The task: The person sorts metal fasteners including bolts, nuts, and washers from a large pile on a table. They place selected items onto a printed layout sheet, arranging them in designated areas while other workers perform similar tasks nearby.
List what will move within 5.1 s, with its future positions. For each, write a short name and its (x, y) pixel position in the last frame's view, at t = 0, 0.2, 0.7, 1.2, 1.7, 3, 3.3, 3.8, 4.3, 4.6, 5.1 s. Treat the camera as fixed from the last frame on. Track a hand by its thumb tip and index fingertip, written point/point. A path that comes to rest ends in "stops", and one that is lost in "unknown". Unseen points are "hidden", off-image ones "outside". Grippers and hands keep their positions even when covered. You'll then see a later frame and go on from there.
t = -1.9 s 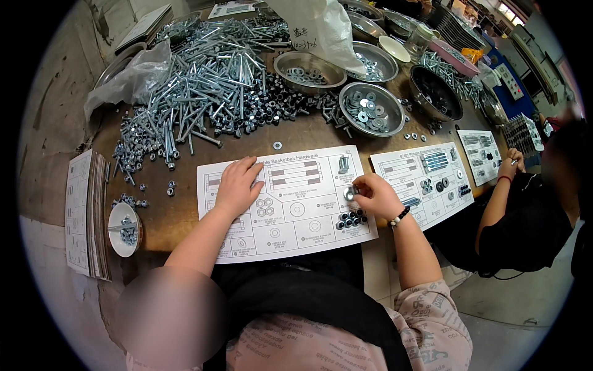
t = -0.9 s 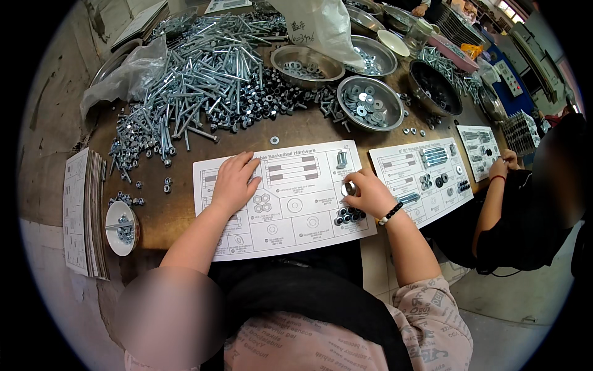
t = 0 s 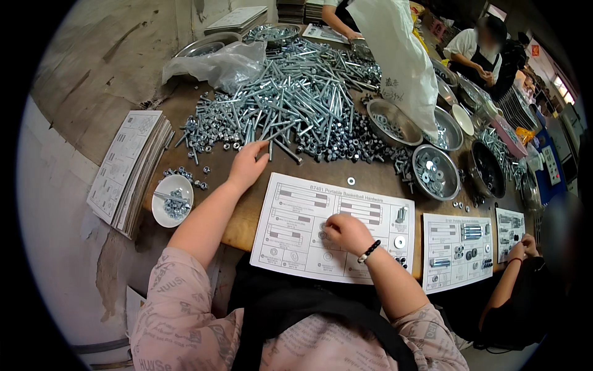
bunch of long silver bolts: hidden hidden hidden (279, 113) (274, 120) (281, 154) (283, 155) (352, 200) (362, 213) (355, 212) (362, 212)
single long silver bolt: hidden hidden hidden hidden hidden (317, 147) (313, 150) (400, 170) (396, 198) (375, 198) (365, 202)
left hand: (268, 156)/(267, 143) (269, 147)/(265, 121) (280, 130)/(295, 106) (280, 128)/(279, 121) (265, 128)/(262, 123) (288, 149)/(293, 154) (291, 150)/(296, 152) (334, 203)/(338, 195) (343, 224)/(351, 197) (328, 217)/(335, 196) (343, 222)/(353, 196)
right hand: (328, 229)/(331, 227) (327, 228)/(327, 227) (329, 227)/(328, 227) (328, 227)/(327, 227) (326, 226)/(325, 226) (322, 154)/(319, 146) (306, 150)/(306, 142) (391, 176)/(385, 177) (389, 204)/(389, 209) (377, 204)/(377, 197) (391, 194)/(384, 189)

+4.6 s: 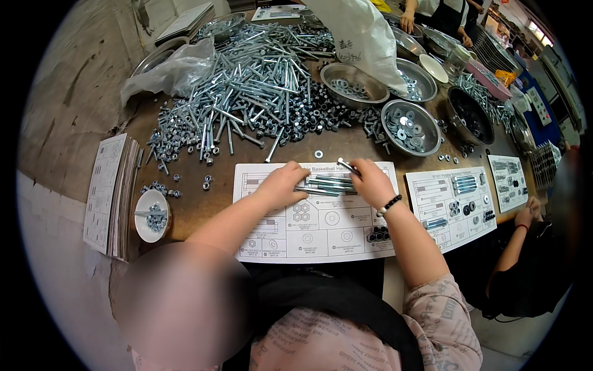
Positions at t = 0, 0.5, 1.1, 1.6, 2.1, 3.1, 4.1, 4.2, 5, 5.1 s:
bunch of long silver bolts: (329, 185) (336, 184) (341, 184) (336, 184) stops
single long silver bolt: (348, 167) (339, 173) (344, 175) (336, 174) stops
left hand: (303, 196)/(307, 173) (320, 198)/(325, 170) (335, 197)/(330, 174) (307, 166)/(309, 156) (274, 157)/(269, 137) (199, 164)/(189, 161) (215, 195)/(210, 191) (215, 194)/(211, 192) (213, 200)/(207, 190) (213, 200)/(207, 191)
right hand: (352, 173)/(351, 165) (364, 159)/(357, 155) (382, 159)/(362, 154) (378, 160)/(360, 154) (359, 164)/(351, 155) (298, 199)/(291, 198) (227, 205)/(232, 196) (227, 205)/(232, 196) (230, 188)/(232, 179) (232, 185)/(233, 179)

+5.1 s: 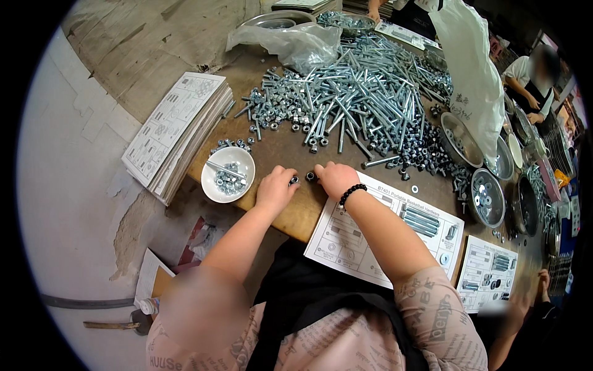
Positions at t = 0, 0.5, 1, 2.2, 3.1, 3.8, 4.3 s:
pair of silver hex nuts: (294, 180) (311, 180) (383, 233) stops
pair of silver hex nuts: (312, 176) (388, 223) (389, 237) stops
small silver hex nut: hidden hidden hidden hidden (240, 178) (334, 246) (331, 247)
left hand: (297, 187)/(294, 175) (309, 186)/(307, 177) (379, 234)/(386, 225) (274, 178)/(272, 164) (239, 182)/(240, 178) (325, 248)/(334, 240) (325, 254)/(334, 244)
right hand: (321, 180)/(325, 175) (387, 230)/(385, 221) (385, 246)/(394, 234) (389, 248)/(393, 237) (387, 255)/(389, 245) (374, 264)/(376, 255) (371, 266)/(373, 257)

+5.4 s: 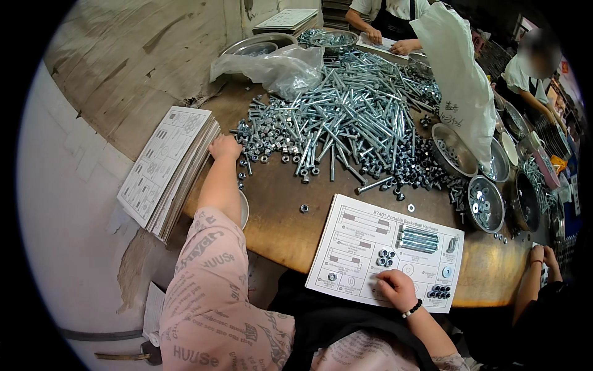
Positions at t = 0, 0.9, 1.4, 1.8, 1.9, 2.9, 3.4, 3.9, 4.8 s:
bunch of medium silver bolts: (225, 137) (352, 261) (349, 257) stops
steel bowl of small washers: (453, 150) (453, 150) (453, 150) (453, 150) (453, 150) (453, 150) (454, 150) (452, 149) (420, 145)
left hand: (240, 146)/(230, 143) (339, 254)/(343, 250) (339, 254)/(345, 245) (333, 261)/(340, 250) (333, 260)/(340, 249) (315, 229)/(319, 216) (314, 229)/(318, 220) (316, 232)/(320, 226) (318, 232)/(322, 226)
right hand: (379, 284)/(378, 277) (381, 286)/(381, 278) (430, 275)/(429, 268) (444, 273)/(444, 267) (449, 273)/(449, 267) (463, 260)/(466, 250) (467, 178)/(471, 169) (436, 163)/(438, 157) (412, 178)/(411, 175)

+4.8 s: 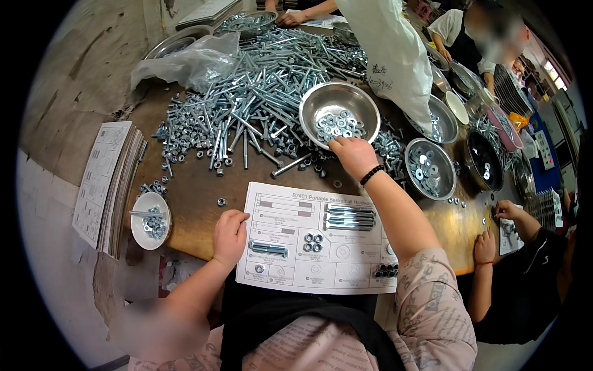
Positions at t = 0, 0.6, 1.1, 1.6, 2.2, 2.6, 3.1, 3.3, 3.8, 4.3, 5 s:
stack of small flat washers: hidden hidden (332, 115) (334, 208) (324, 289) (354, 273) stops
left hand: (243, 225)/(246, 218) (244, 227)/(248, 219) (245, 226)/(250, 219) (247, 228)/(239, 208) (323, 293)/(337, 280) (320, 289)/(334, 270) (262, 247)/(264, 229) (250, 238)/(250, 220) (240, 234)/(242, 220) (231, 222)/(237, 214) (231, 221)/(235, 213)
right hand: (337, 152)/(336, 149) (335, 123)/(326, 117) (337, 120)/(339, 112) (340, 202)/(334, 192) (325, 283)/(316, 279) (346, 279)/(349, 263) (356, 272)/(359, 267) (356, 271)/(359, 266) (402, 271)/(408, 261) (404, 279)/(405, 267) (403, 281)/(405, 268)

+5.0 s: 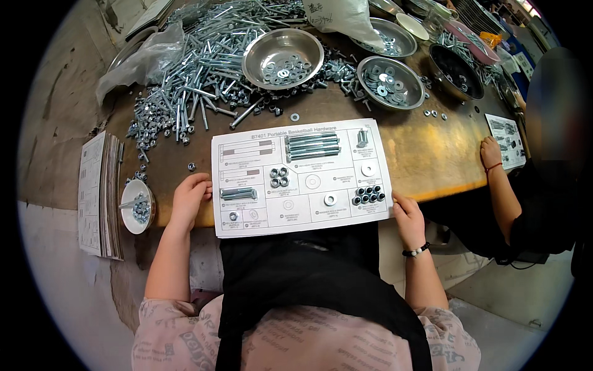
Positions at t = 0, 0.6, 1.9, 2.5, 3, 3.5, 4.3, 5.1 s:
printed hardware layout sheet: (299, 177) (324, 178) (432, 172) (441, 163) stops
stack of large flat washers: (368, 170) (397, 171) (479, 155) (478, 124) stops
bunch of long silver bolts: (312, 146) (340, 147) (445, 144) (448, 142) stops
single long silver bolt: (311, 137) (340, 138) (442, 138) hidden hidden hidden hidden hidden
pair of silver hex nuts: (274, 178) (303, 177) (432, 172) hidden hidden (441, 168) stops
pair of silver hex nuts: (284, 177) (312, 176) (438, 170) hidden hidden (447, 166) stops
small silver hex nut: (233, 216) (257, 215) (413, 209) (426, 206) (426, 206) (426, 206) (426, 206) hidden
bunch of medium silver bolts: (238, 194) (263, 192) (411, 191) (424, 188) (424, 188) (424, 188) (424, 188) hidden
stack of small flat washers: (329, 199) (357, 200) (466, 180) hidden hidden (469, 175) stops
stack of large flat washers: hidden hidden hidden hidden (385, 84) (373, 135) (367, 168) (364, 170)
printed hardware layout sheet: hidden (221, 191) (307, 174) (303, 177) stops
left hand: (204, 183)/(208, 176) (222, 176)/(227, 172) (304, 188)/(308, 163) (209, 185)/(207, 173) (211, 184)/(210, 173) stops
right hand: (394, 207)/(393, 192) (412, 208)/(409, 194) (465, 195)/(461, 187) (438, 111)/(437, 107) (388, 97)/(390, 88) (380, 135)/(375, 130) (365, 172)/(366, 160) (340, 95)/(344, 92)

